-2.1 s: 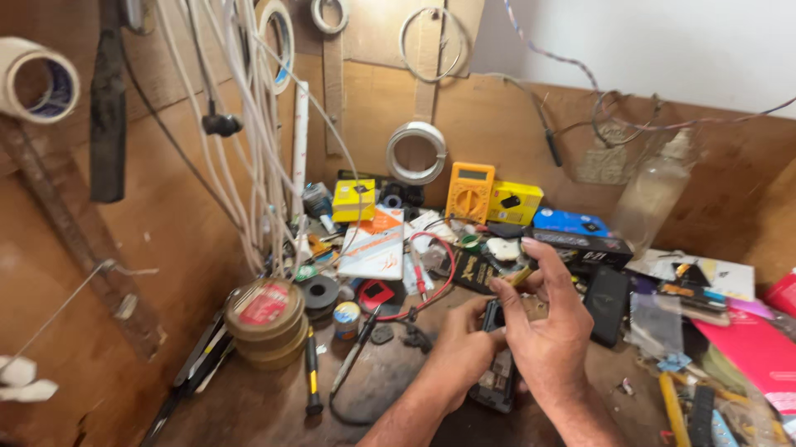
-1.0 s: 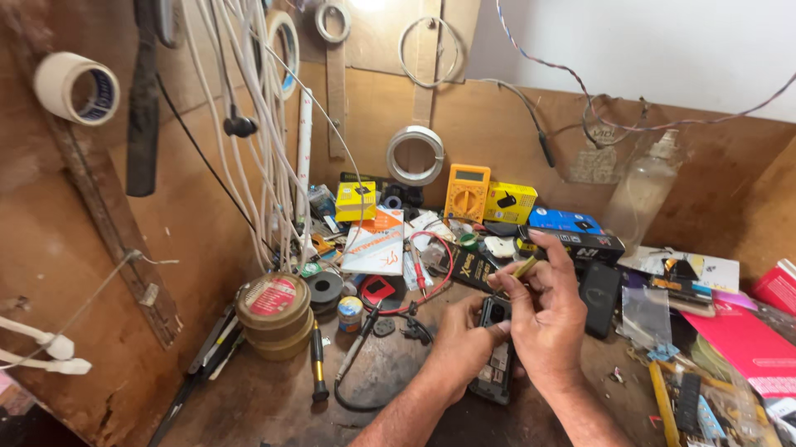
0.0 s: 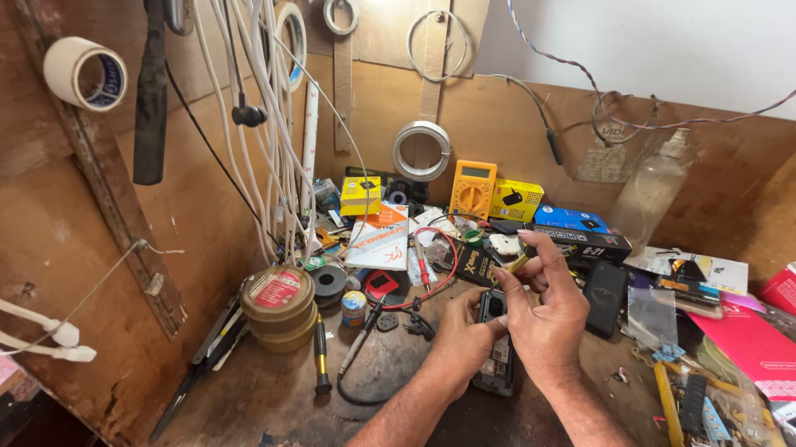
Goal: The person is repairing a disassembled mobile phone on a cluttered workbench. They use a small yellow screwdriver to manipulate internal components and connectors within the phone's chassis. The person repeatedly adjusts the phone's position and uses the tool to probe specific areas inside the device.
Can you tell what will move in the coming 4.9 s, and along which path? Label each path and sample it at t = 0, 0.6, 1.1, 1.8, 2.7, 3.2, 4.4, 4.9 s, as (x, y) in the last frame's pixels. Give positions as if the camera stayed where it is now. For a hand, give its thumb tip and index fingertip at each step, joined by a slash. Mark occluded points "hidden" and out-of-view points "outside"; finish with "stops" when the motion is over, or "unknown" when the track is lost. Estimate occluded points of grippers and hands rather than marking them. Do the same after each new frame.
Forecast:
black mobile phone with open back: (496, 345) (495, 347) (495, 343) (493, 334) (496, 327) stops
small yellow screwdriver with black cap: (516, 264) (516, 263) (511, 261) (505, 251) (513, 254) (508, 255) stops
left hand: (514, 320)/(508, 297) (515, 321)/(509, 297) (508, 318)/(506, 298) (495, 294)/(501, 287) (500, 301)/(497, 286) stops
right hand: (500, 273)/(525, 233) (501, 270)/(525, 229) (506, 260)/(518, 226) (494, 255)/(513, 225) (506, 246)/(526, 216) (504, 251)/(519, 215) (499, 253)/(516, 217) (503, 248)/(518, 211)

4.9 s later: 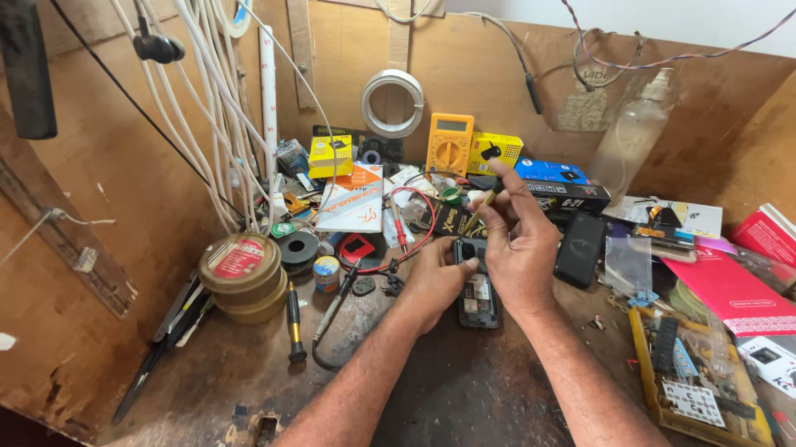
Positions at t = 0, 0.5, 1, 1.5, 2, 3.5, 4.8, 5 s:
small yellow screwdriver with black cap: (481, 206) (481, 199) (481, 195) (484, 200) (480, 198) (525, 199) (512, 208) (511, 208)
left hand: (476, 264)/(476, 252) (477, 261)/(475, 251) (475, 249)/(463, 236) (478, 257)/(471, 234) (476, 259)/(469, 240) (471, 260)/(462, 240) (475, 259)/(472, 246) (475, 260)/(471, 245)
right hand: (478, 205)/(492, 163) (467, 209)/(492, 164) (474, 199)/(499, 154) (475, 209)/(500, 165) (462, 204)/(489, 160) (519, 202)/(559, 156) (501, 212)/(532, 166) (499, 214)/(529, 171)

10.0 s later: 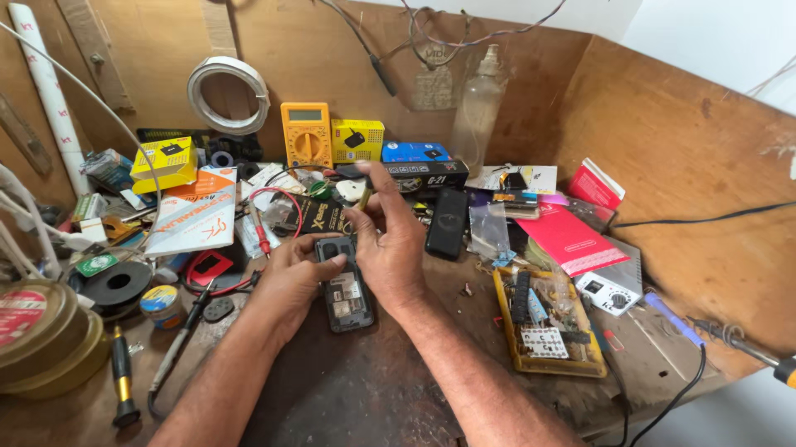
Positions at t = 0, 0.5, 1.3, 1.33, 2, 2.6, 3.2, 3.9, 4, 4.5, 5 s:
black mobile phone with open back: (345, 284) (346, 281) (348, 284) (348, 284) (346, 286) (347, 287) (347, 287) (344, 285) (337, 285) (367, 241) (386, 253)
small yellow screwdriver with black cap: (362, 206) (370, 197) (364, 193) (366, 193) (363, 195) (362, 205) (371, 199) (407, 195) (415, 198) (431, 201) (434, 199)
left hand: (342, 260)/(344, 242) (344, 258)/(344, 241) (346, 260)/(349, 240) (346, 260)/(349, 241) (343, 261)/(348, 241) (345, 260)/(349, 243) (346, 261)/(353, 244) (342, 258)/(345, 248) (341, 251)/(344, 248) (367, 253)/(372, 232) (363, 262)/(381, 252)
right hand: (350, 211)/(366, 161) (350, 206)/(379, 154) (349, 197)/(368, 155) (351, 196)/(368, 156) (350, 203)/(367, 158) (367, 197)/(375, 152) (358, 205)/(378, 155) (400, 200)/(439, 153) (408, 201)/(447, 156) (424, 199)/(464, 165) (427, 197)/(468, 168)

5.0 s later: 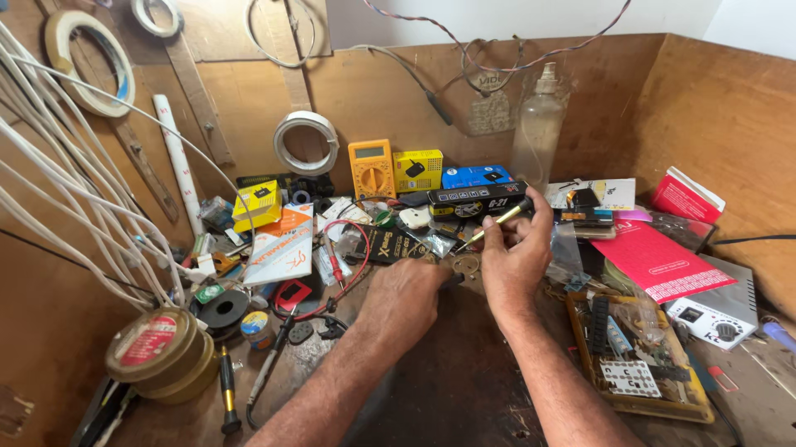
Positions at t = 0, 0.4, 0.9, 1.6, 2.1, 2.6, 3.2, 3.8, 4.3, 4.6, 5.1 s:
black mobile phone with open back: (448, 278) (448, 277) (441, 279) (407, 300) (404, 299) (396, 298) (409, 295) (396, 299) (398, 302) (399, 303) (409, 299)
small yellow screwdriver with black cap: (494, 222) (494, 224) (494, 227) (471, 227) (469, 227) (464, 235) (407, 243) (387, 251) (391, 252) (389, 252) (393, 247)
left hand: (426, 288)/(444, 278) (433, 291)/(450, 270) (430, 290)/(441, 275) (412, 278)/(414, 254) (409, 274)/(412, 261) (397, 259)/(404, 262) (376, 259)/(401, 239) (373, 260)/(398, 242) (377, 260)/(402, 244) stops
right hand: (487, 221)/(528, 189) (488, 223)/(530, 190) (486, 225)/(528, 192) (466, 225)/(499, 186) (467, 220)/(497, 190) (463, 228)/(491, 197) (403, 241)/(428, 196) (379, 262)/(387, 218) (381, 264)/(390, 212) (375, 272)/(390, 213) (378, 257)/(392, 210)

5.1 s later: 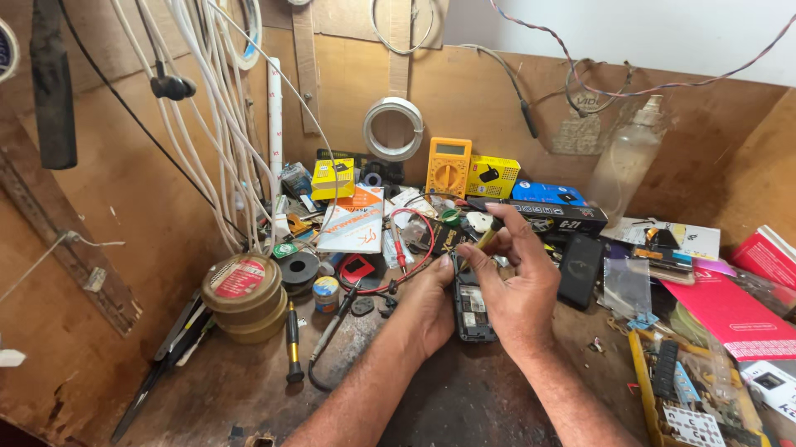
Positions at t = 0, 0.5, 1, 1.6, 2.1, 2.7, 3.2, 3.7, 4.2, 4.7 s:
right hand: (464, 249)/(491, 207) (459, 254)/(484, 209) (472, 239)/(487, 207) (481, 242)/(492, 201) (467, 242)/(488, 205) (489, 238)/(499, 202) (467, 241)/(486, 207) (478, 242)/(487, 207) (490, 242)/(501, 203) (471, 241)/(492, 205)

